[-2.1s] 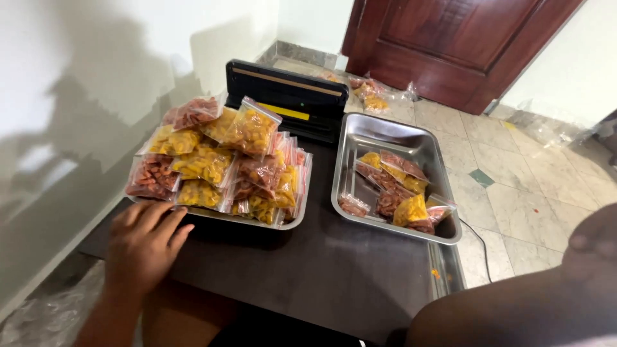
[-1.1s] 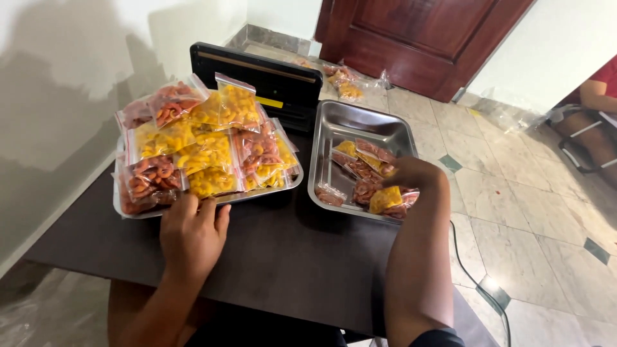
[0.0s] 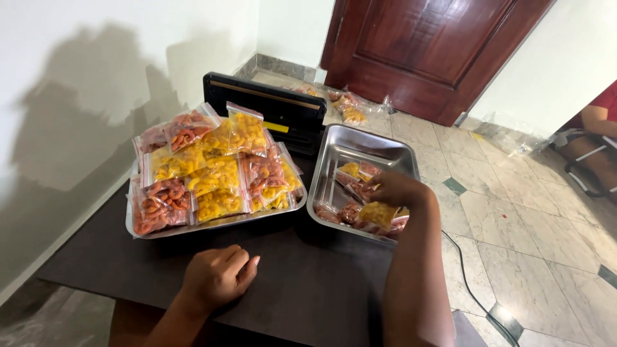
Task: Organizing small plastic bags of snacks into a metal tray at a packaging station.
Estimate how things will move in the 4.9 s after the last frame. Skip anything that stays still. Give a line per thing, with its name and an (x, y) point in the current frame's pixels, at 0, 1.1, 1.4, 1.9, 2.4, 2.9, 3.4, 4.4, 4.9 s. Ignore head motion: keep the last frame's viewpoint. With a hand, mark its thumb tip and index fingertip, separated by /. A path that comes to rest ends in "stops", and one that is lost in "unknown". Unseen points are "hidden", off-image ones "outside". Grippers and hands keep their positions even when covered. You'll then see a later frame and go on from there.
bag of yellow snacks: (377, 214) (321, 168) (322, 168) (328, 158) (320, 172) (323, 178) (324, 163) (355, 134) (215, 150)
left hand: (254, 258)/(234, 273) (324, 180)/(311, 147) (320, 178)/(308, 146) (327, 186)/(324, 165) (319, 182)/(317, 174) (325, 179)/(322, 170) (328, 181)/(324, 168) (373, 251)/(370, 243) (352, 238)/(352, 234)
right hand: (369, 197)/(365, 189) (344, 168)/(349, 128) (334, 186)/(325, 149) (321, 176)/(334, 162) (329, 190)/(324, 161) (329, 188)/(330, 161) (344, 164)/(351, 135) (377, 132)/(368, 125) (229, 149)/(230, 144)

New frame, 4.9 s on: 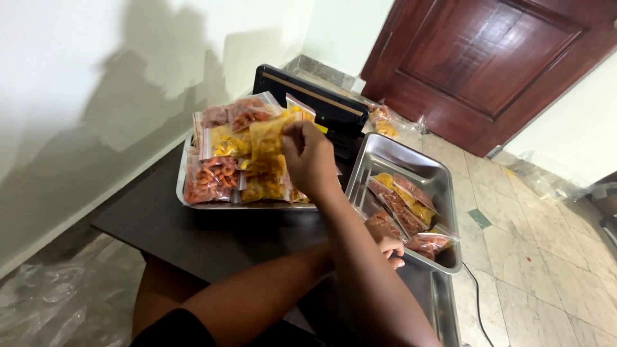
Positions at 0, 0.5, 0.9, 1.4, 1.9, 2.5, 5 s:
left hand: (383, 248)/(381, 244) (363, 230)/(362, 232) (372, 231)/(371, 236) (388, 239)/(377, 234) (384, 241)/(378, 237) (388, 239)/(380, 237) (394, 237)/(394, 221)
right hand: (284, 140)/(286, 135) (298, 149)/(297, 131) (321, 140)/(324, 135) (401, 188)/(410, 175) (380, 210)/(389, 178) (370, 205)/(385, 198) unknown

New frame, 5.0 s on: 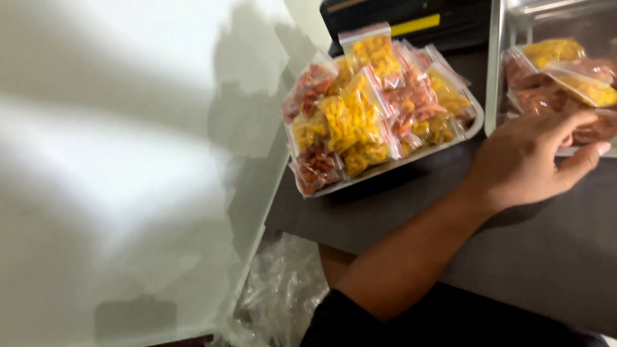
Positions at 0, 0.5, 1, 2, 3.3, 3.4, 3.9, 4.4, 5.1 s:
bag of red snacks: hidden hidden hidden hidden (543, 111) (539, 112) (544, 128) (555, 79) (431, 75)
left hand: (597, 148)/(594, 119) (606, 137)/(607, 114) (593, 139)/(589, 119) (589, 150)/(585, 127) (538, 114)/(536, 109) (557, 117)/(549, 103) (545, 106)/(497, 81) (553, 104)/(545, 95) (595, 183)/(559, 165)

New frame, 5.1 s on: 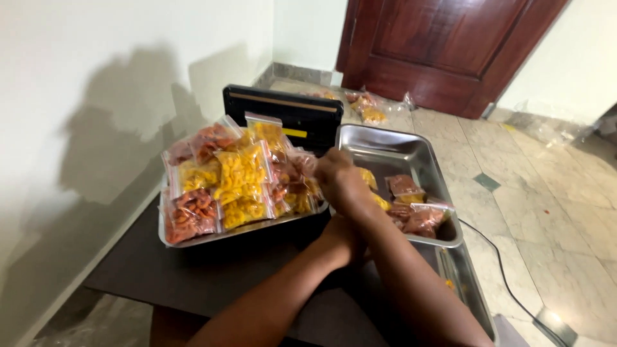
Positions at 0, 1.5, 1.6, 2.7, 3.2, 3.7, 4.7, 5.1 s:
bag of red snacks: (305, 166) (308, 179) stops
bag of red snacks: (424, 221) (419, 217) (418, 217) (364, 192) (353, 181) (365, 197) (362, 189) (362, 189)
left hand: (383, 254)/(367, 243) (379, 234)/(378, 229) (378, 235)/(376, 229) (364, 200)/(362, 188) (362, 197)/(361, 192) (359, 208)/(361, 202) (362, 198)/(361, 204) (364, 199)/(366, 195)
right hand: (321, 182)/(321, 181) (424, 206)/(426, 200) (420, 207)/(425, 202) (370, 199)/(361, 171) (365, 180)/(367, 172) (373, 176)/(375, 169) (363, 209)/(359, 194) (368, 197)/(375, 188)

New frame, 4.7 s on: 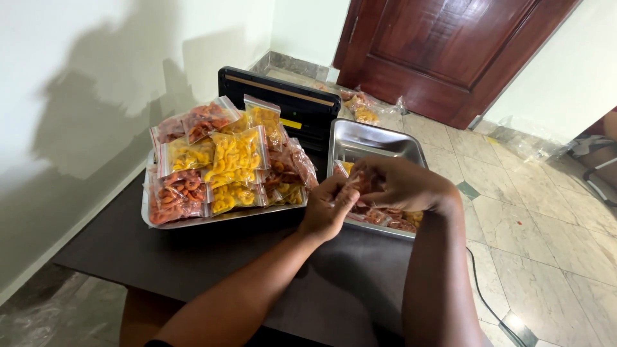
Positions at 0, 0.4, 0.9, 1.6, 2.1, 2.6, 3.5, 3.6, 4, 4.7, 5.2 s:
bag of red snacks: (359, 183) (357, 184) (339, 123) (285, 152) stops
bag of yellow snacks: (369, 197) (369, 197) (369, 197) (369, 197) (369, 197) (374, 193) (384, 186) (386, 186) (371, 175) (359, 184) (350, 185)
left hand: (359, 193)/(356, 198) (361, 193)/(362, 189) (369, 252)/(368, 225) (364, 250)/(359, 230) (366, 253)/(367, 225) (368, 251)/(366, 222) (376, 242)/(385, 204) (379, 233)/(386, 199) (371, 213)/(372, 190) (363, 199)/(346, 168) (355, 195)/(331, 161)
right hand: (360, 203)/(355, 188) (364, 192)/(372, 184) (352, 132)/(353, 125) (295, 161)/(293, 157) (348, 159)/(350, 145) (338, 202)/(350, 186) (366, 160)/(376, 182) (358, 166)/(376, 179) (363, 157)/(373, 165) (375, 184)/(369, 181) (364, 190)/(351, 175)

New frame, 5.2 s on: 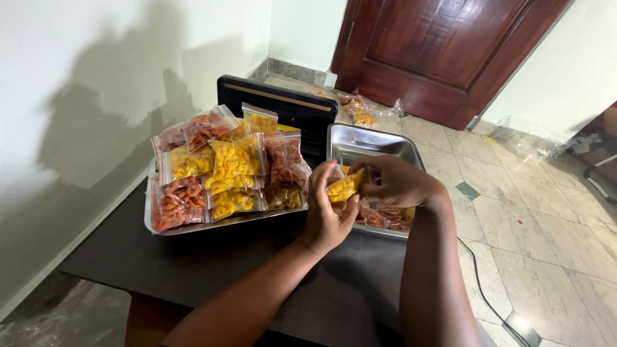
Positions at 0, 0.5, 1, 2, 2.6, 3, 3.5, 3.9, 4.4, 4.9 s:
bag of yellow snacks: (345, 186) (337, 179) (362, 179) (358, 189) (351, 180) (360, 189) (356, 158) (331, 127) (306, 110) (280, 127)
left hand: (351, 196)/(327, 163) (346, 187)/(337, 184) (363, 200)/(353, 184) (363, 204)/(359, 193) (360, 199)/(362, 192) (359, 202)/(351, 199) (370, 221)/(368, 205) (381, 246)/(376, 235) (363, 246)/(359, 235) (360, 237)/(357, 229)
right hand: (360, 191)/(348, 176) (350, 190)/(353, 167) (370, 186)/(361, 177) (366, 195)/(357, 190) (366, 193)/(363, 196) (366, 187)/(360, 184) (372, 140)/(371, 148) (347, 139)/(354, 133) (305, 123)/(318, 117) (289, 145)/(291, 142)

